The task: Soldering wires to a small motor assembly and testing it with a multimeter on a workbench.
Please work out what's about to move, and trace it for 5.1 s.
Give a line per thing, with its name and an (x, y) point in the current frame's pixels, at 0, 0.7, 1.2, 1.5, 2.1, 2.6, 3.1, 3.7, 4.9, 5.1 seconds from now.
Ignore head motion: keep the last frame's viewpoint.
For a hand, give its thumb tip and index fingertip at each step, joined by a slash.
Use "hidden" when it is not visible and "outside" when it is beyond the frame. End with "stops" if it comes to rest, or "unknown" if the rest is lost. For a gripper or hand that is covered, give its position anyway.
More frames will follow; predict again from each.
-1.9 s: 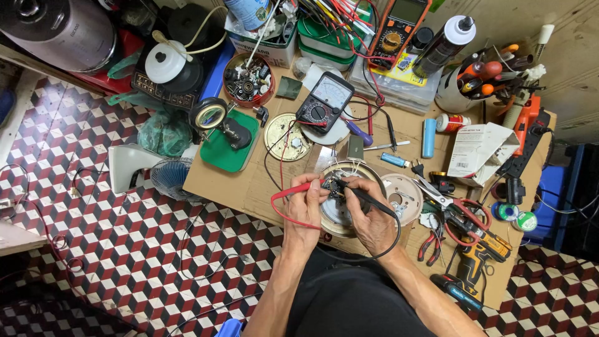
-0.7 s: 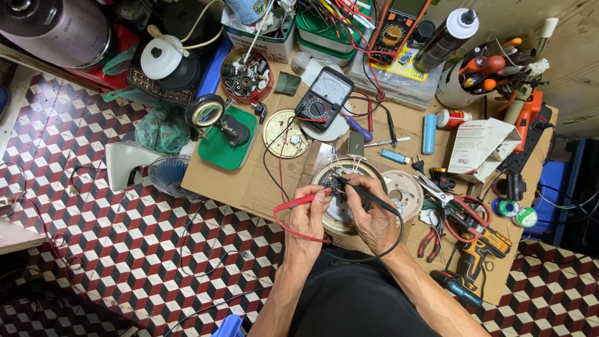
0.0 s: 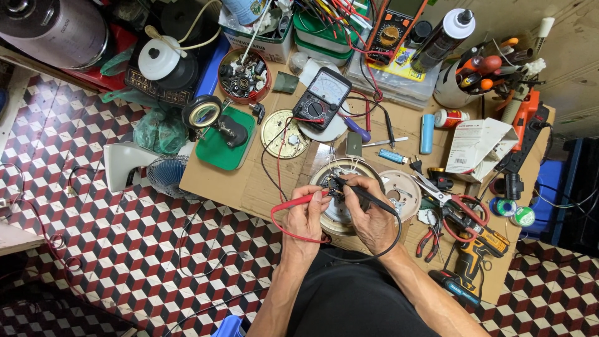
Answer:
black multimeter probe: (367, 196) (366, 195) (367, 194) (366, 193) (365, 191) (363, 191) (363, 192) (367, 190) (378, 207) (379, 208)
left hand: (318, 194)/(321, 190) (322, 193)/(323, 188) (326, 189)/(324, 185) (326, 189)/(326, 185) (326, 189)/(326, 185) (325, 190)/(325, 186) (323, 190)/(324, 186) (321, 192)/(321, 188) (306, 195)/(309, 183) (308, 193)/(312, 180)
right hand: (345, 192)/(349, 183) (345, 191)/(349, 182) (347, 190)/(350, 180) (347, 189)/(351, 178) (347, 187)/(350, 178) (346, 188)/(350, 178) (344, 189)/(348, 179) (350, 189)/(351, 182) (360, 207)/(360, 193) (363, 206)/(361, 193)

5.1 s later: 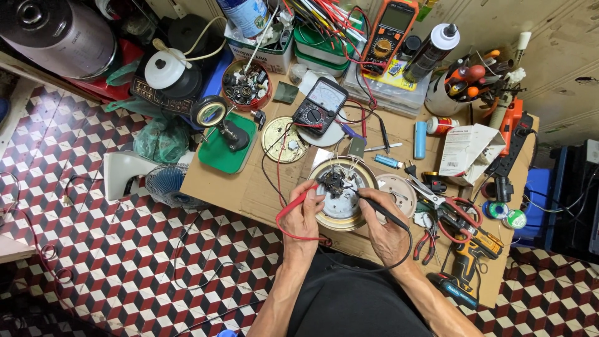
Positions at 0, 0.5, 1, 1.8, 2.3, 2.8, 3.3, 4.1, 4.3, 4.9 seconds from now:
red multimeter probe: (297, 201) (301, 193) (304, 193) (303, 191) (307, 195) (316, 197) stops
black multimeter probe: (377, 207) (376, 198) (371, 188) (375, 190) (374, 194) (380, 192) (380, 195) (379, 193) (384, 195) (376, 205)
small black wired motor assembly: (332, 182) (337, 178) (338, 175) (339, 180) (337, 181) (343, 182) stops
left hand: (310, 193)/(314, 182) (313, 185)/(318, 174) (322, 181)/(324, 177) (321, 183)/(323, 179) (324, 189)/(322, 177) (329, 190)/(328, 178) (331, 190)/(328, 182) (329, 186)/(328, 177) stops
right hand: (362, 205)/(360, 193) (358, 196)/(357, 184) (353, 184)/(350, 173) (358, 189)/(355, 177) (357, 194)/(354, 182) (364, 193)/(361, 180) (362, 195)/(360, 183) (363, 193)/(361, 182) (369, 196)/(368, 185) (357, 201)/(357, 194)

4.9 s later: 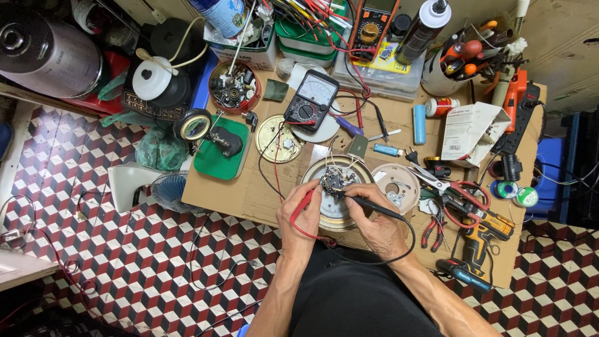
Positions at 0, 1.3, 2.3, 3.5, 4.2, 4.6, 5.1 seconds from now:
red multimeter probe: (302, 204) (308, 204) (320, 213) (324, 212) (320, 213) (316, 210) (316, 209)
left hand: (318, 189)/(317, 180) (320, 192)/(319, 178) (332, 200)/(323, 178) stops

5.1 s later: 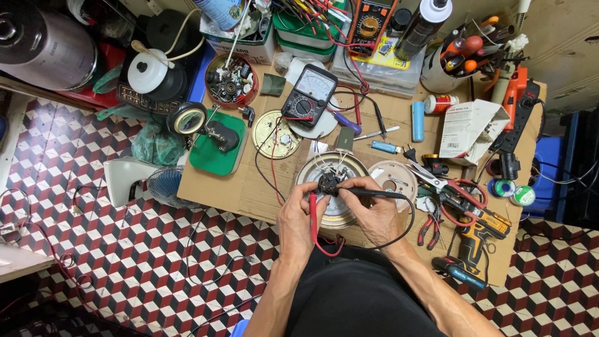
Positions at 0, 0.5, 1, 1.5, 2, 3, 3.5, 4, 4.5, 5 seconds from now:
red multimeter probe: (313, 207) (294, 211) (287, 210) (281, 207) (281, 204) (277, 193) (279, 194) (288, 199) stops
small black wired motor assembly: (328, 183) (329, 183) (326, 180) stops
left hand: (327, 201)/(316, 185) (316, 192)/(317, 181) (310, 190)/(314, 183) (303, 187)/(309, 178) (304, 185)/(309, 176) (304, 179)/(310, 169) (305, 179)/(310, 170) (306, 181)/(306, 173) (304, 192)/(298, 180) (307, 187)/(308, 183)
right hand: (343, 195)/(343, 188) (344, 195)/(343, 187) (349, 192)/(348, 182) (342, 191)/(341, 181) (340, 191)/(340, 180) (334, 193)/(333, 181) (335, 193)/(333, 182) (338, 186)/(338, 177) stops

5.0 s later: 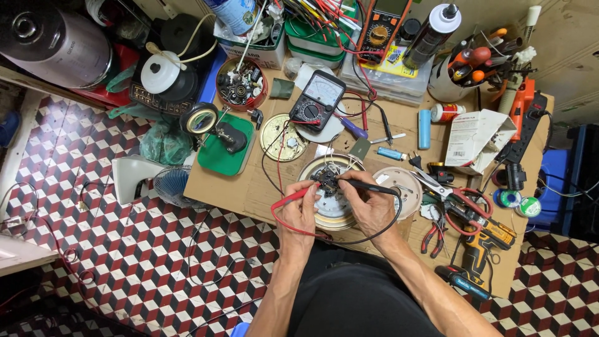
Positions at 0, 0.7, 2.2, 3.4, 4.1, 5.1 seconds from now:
black multimeter probe: (367, 186) (368, 186) (379, 189) (371, 195) (365, 206) (367, 203)
right hand: (343, 186)/(342, 177) (344, 186)/(343, 178) (354, 188)/(353, 181) (347, 194)/(346, 185) (342, 198)/(342, 189) (343, 196)/(343, 186)

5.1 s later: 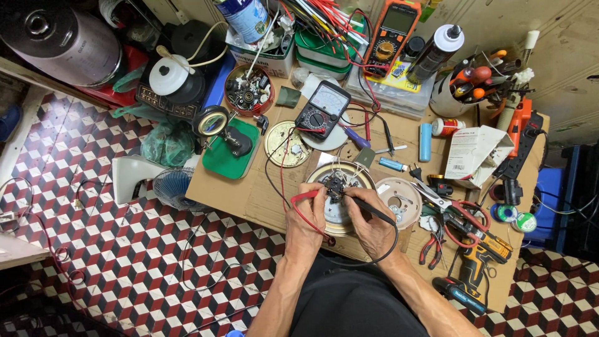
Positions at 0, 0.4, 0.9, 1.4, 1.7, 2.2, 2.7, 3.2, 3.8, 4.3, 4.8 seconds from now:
black multimeter probe: (371, 209) (372, 198) (370, 193) (366, 192) (365, 192) (370, 192) (377, 205) (375, 211) (385, 211) (377, 209) (374, 204)
right hand: (347, 202)/(347, 192) (347, 193)/(347, 181) (345, 188)/(346, 178) (343, 187)/(345, 177) (343, 187)/(344, 178) (345, 188)/(346, 178) (354, 202)/(358, 192) (352, 204)/(354, 196) (361, 204)/(364, 199) (353, 204)/(354, 195) (350, 198)/(351, 187)

